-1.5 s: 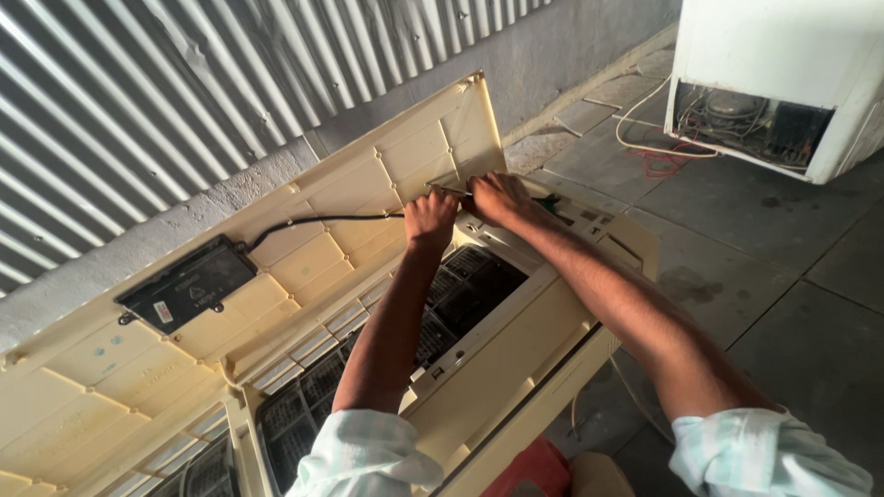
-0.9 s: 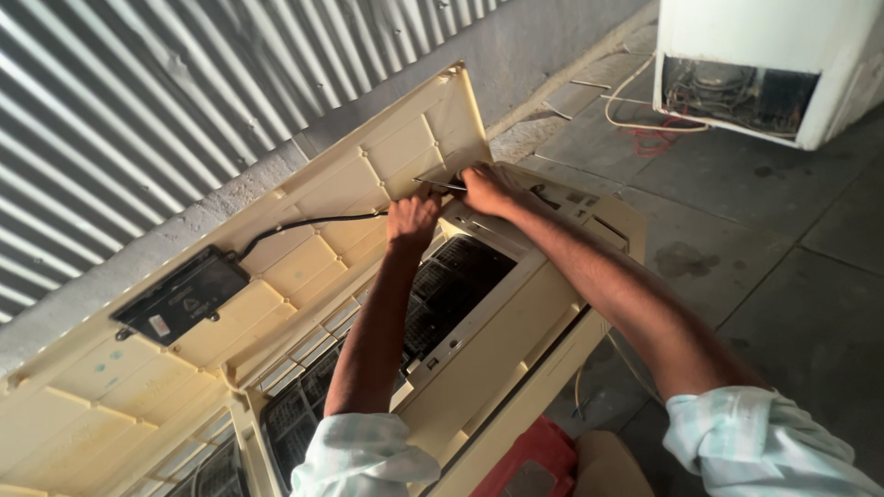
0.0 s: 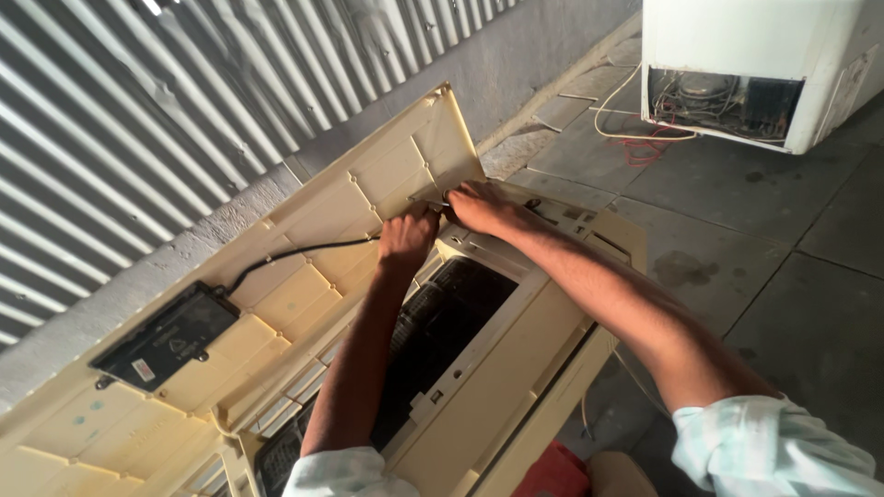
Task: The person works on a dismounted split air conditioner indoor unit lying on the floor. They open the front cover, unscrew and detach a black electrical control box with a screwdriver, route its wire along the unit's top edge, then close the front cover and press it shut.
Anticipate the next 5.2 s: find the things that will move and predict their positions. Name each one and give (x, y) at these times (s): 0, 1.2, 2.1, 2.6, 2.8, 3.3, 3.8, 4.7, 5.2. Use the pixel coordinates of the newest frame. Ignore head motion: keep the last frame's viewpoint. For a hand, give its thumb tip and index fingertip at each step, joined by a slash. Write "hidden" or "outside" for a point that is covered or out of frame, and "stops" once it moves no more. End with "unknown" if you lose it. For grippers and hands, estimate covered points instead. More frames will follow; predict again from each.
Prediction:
green-handled screwdriver: (453, 206) (537, 190) (540, 202) (551, 201) (548, 202) (532, 206) (532, 195) (514, 270) (499, 333)
black control box cable: (356, 242) (375, 236) stops
left hand: (434, 219)/(434, 214) (436, 226)/(437, 221) (465, 266)/(463, 251) (520, 226)/(526, 215) (510, 219)/(512, 217) (511, 224)/(498, 218) (526, 218)/(492, 197) (470, 313)/(440, 286) outside/(338, 495)
right hand: (444, 207)/(448, 198) (523, 204)/(527, 196) (516, 227)/(530, 217) (527, 226)/(524, 206) (522, 222)/(524, 203) (534, 226)/(539, 208) (530, 217)/(540, 204) (521, 219)/(549, 166) (478, 356)/(476, 334)

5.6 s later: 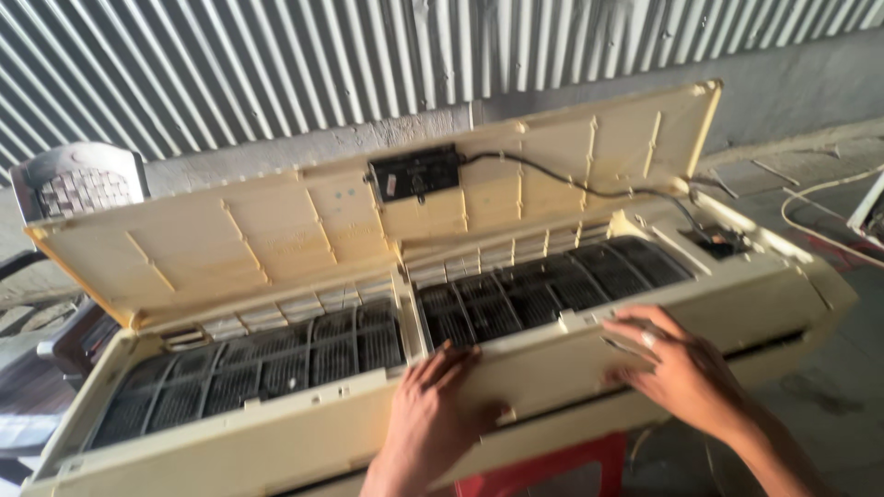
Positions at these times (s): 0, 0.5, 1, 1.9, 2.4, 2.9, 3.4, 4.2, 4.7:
green-handled screwdriver: (628, 345) (604, 358) (548, 444) (375, 189) (392, 292) (405, 445) (297, 407) (327, 396) (273, 425)
beige air conditioner front cover: (394, 204) (394, 204) (394, 204) (396, 186) (408, 254) (420, 309) (421, 307) (440, 293) (440, 293)
left hand: (498, 408)/(472, 351) (496, 384)/(477, 347) (527, 390)/(542, 405) (403, 139)/(350, 113) (385, 232)/(407, 237) (394, 378)/(405, 398) (350, 388)/(282, 398) (385, 370)/(287, 391) (304, 387)/(195, 415)
right hand: (611, 374)/(604, 322) (572, 368)/(583, 328) (528, 391)/(491, 380) (597, 387)/(584, 374) (560, 294)/(552, 293) (610, 284)/(605, 288) (685, 256)/(761, 218) (662, 301)/(697, 280) (485, 425)/(443, 373)

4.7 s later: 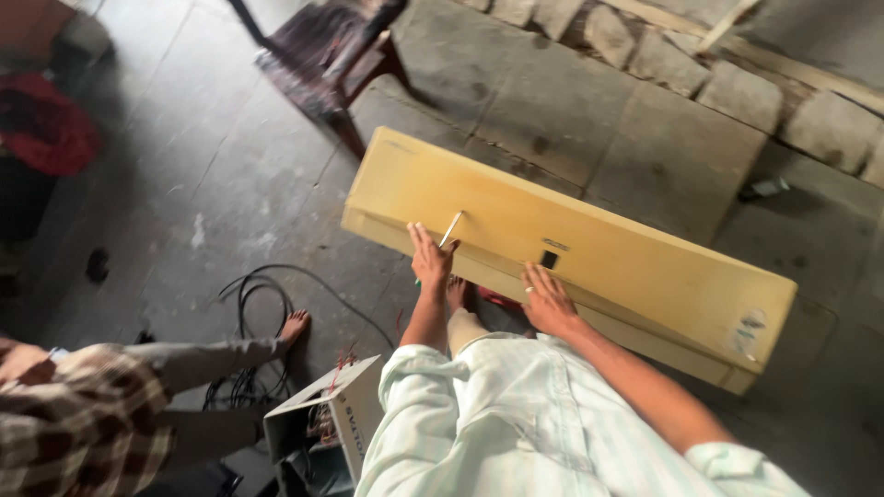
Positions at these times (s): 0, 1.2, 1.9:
green-handled screwdriver: (442, 244) hidden (343, 225)
left hand: (461, 236)/(412, 216) (384, 208)/(345, 207) (350, 206)/(351, 218)
right hand: (523, 306)/(524, 270) (427, 266)/(434, 234) (445, 203)/(474, 169)

